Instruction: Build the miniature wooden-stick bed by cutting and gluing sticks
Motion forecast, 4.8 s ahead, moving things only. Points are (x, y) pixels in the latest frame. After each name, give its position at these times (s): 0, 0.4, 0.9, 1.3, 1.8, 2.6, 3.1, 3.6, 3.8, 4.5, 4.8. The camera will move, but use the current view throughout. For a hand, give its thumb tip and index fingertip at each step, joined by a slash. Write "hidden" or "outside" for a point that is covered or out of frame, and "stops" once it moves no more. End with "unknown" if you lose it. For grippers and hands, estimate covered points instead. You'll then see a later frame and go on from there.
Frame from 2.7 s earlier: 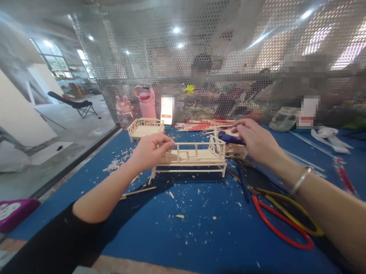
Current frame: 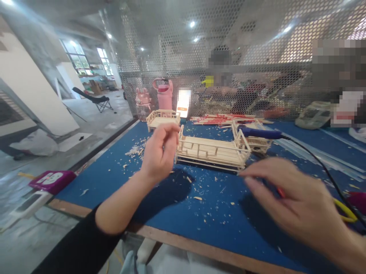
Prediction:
left hand: (173, 139)/(180, 135) (223, 221)/(208, 192) (223, 230)/(213, 198) (215, 212)/(219, 223) (214, 207)/(215, 200) (215, 157)/(216, 128) (212, 154)/(216, 128) (212, 154)/(217, 127) (211, 154)/(217, 128) (194, 135)/(195, 132) (195, 137)/(196, 135)
right hand: (250, 182)/(243, 180) (218, 230)/(204, 219) (219, 235)/(227, 245) (262, 207)/(251, 207) (268, 180)/(256, 174) (230, 147)/(215, 132) (229, 148)/(215, 133) (229, 149)/(214, 133) (229, 150)/(214, 133) (237, 168)/(223, 161) (228, 170)/(219, 153)

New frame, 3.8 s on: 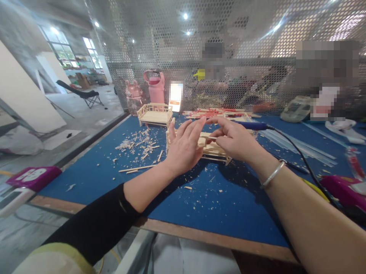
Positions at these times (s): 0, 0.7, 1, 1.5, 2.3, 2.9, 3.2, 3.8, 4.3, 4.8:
miniature wooden-stick bed with patterned rail: (206, 144) (202, 143) (203, 143) (201, 143) (200, 131) (208, 131) (211, 126) (218, 126) (213, 126) (213, 125)
left hand: (200, 146)/(205, 119) (183, 127)/(185, 125) (185, 130)/(187, 128) (177, 123)/(176, 118) (158, 114)/(167, 121) (175, 131)/(178, 131) (176, 133)/(181, 132) (183, 133)/(184, 129) (201, 138)/(199, 133) (203, 139)/(200, 139)
right hand: (217, 141)/(204, 125) (224, 158)/(212, 152) (216, 160)/(208, 145) (229, 139)/(239, 149) (238, 126)/(238, 124) (246, 125)/(277, 113) (246, 126)/(268, 111) (213, 142)/(213, 127) (212, 143)/(211, 127) (216, 145)/(218, 136)

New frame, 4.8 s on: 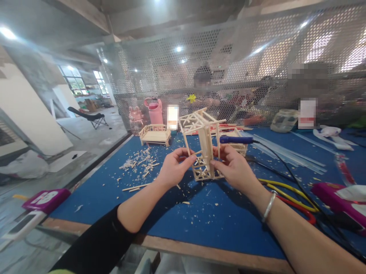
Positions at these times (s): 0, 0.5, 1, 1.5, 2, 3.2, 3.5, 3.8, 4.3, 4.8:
miniature wooden-stick bed with patterned rail: (204, 145) (204, 146) (206, 145) (204, 144) (194, 154) (195, 155) (197, 154) (196, 153) (197, 148) (196, 149)
left hand: (197, 157)/(195, 157) (193, 156)/(195, 159) (201, 172)/(197, 153) (179, 146)/(178, 146) (172, 145)/(174, 146) (175, 158)/(172, 144) (176, 158)/(173, 144) (176, 154)/(172, 141) (168, 140)/(167, 137) (167, 139)/(167, 138)
right hand: (209, 161)/(211, 153) (208, 163)/(211, 154) (210, 160)/(214, 152) (200, 162)/(204, 160) (242, 134)/(239, 147) (273, 186)/(260, 183) (242, 141)/(234, 136) (227, 161)/(219, 151) (224, 155)/(220, 147) (220, 157)/(217, 149)

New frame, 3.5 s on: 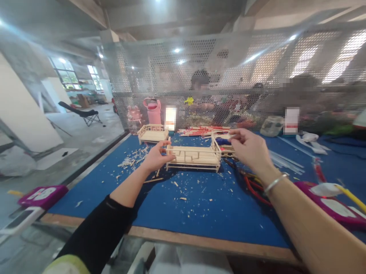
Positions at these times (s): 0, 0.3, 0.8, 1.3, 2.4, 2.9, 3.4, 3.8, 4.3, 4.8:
left hand: (174, 158)/(171, 145) (174, 155)/(169, 142) (167, 141)/(166, 139) (166, 141)/(165, 139) (163, 151)/(166, 139) (165, 140)/(163, 144) (169, 148)/(168, 145) (170, 155)/(173, 151) (146, 159)/(149, 155) (153, 169)/(153, 167)
right hand: (234, 145)/(227, 140) (220, 162)/(213, 153) (218, 156)/(214, 149) (215, 158)/(212, 151) (211, 157)/(213, 152) (211, 154)/(212, 151) (209, 159)/(212, 152) (209, 162)/(212, 155) (205, 167)/(209, 160) (210, 155)/(214, 152)

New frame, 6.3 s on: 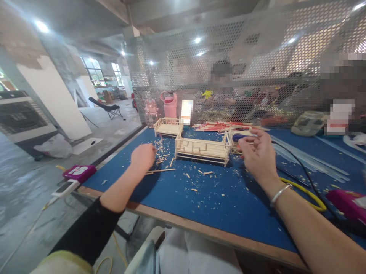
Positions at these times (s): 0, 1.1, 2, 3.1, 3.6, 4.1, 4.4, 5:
long thin wooden stick: (159, 170) (159, 170) (159, 170) (159, 170) (162, 171) (177, 175) (182, 181) (182, 181)
short wooden stick piece: hidden (162, 152) (202, 180) stops
short wooden stick piece: hidden hidden hidden hidden hidden hidden (166, 155) (188, 175)
left hand: (158, 153)/(156, 156) (163, 150)/(161, 153) (188, 152)/(191, 153) (142, 138)/(135, 123) (158, 169)/(158, 173) (172, 175)/(173, 179) (166, 154)/(166, 154) (185, 169)/(185, 170)
right hand: (238, 141)/(248, 133) (234, 143)/(236, 143) (216, 176)/(223, 180) (210, 169)/(208, 167) (209, 172)/(207, 170) stops

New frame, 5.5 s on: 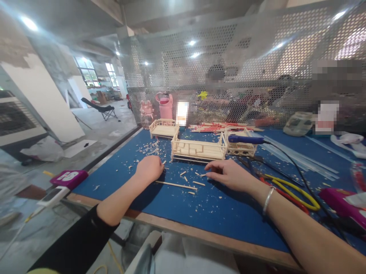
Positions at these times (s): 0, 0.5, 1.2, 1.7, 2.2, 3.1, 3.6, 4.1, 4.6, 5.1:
long thin wooden stick: (176, 185) (176, 185) (176, 185) (176, 185) (180, 185) hidden hidden (187, 180) hidden hidden
short wooden stick piece: hidden hidden (205, 175) (204, 174) (210, 182) (219, 184) stops
left hand: (162, 163)/(159, 169) (192, 172)/(199, 174) (154, 168)/(153, 169) (183, 172)/(183, 176) (172, 180)/(171, 180) (204, 182)/(204, 178) (198, 171)/(202, 171) (192, 135)/(195, 130) (207, 174)/(205, 183) (202, 181)/(199, 176)
right hand: (206, 174)/(205, 174) (200, 174)/(195, 171) (211, 178)/(212, 180) (208, 179)/(211, 182) (212, 179)/(219, 181) (220, 178)/(217, 182) (210, 167)/(211, 173) (208, 168)/(211, 170) (207, 178)/(210, 174) (216, 174)/(222, 181)

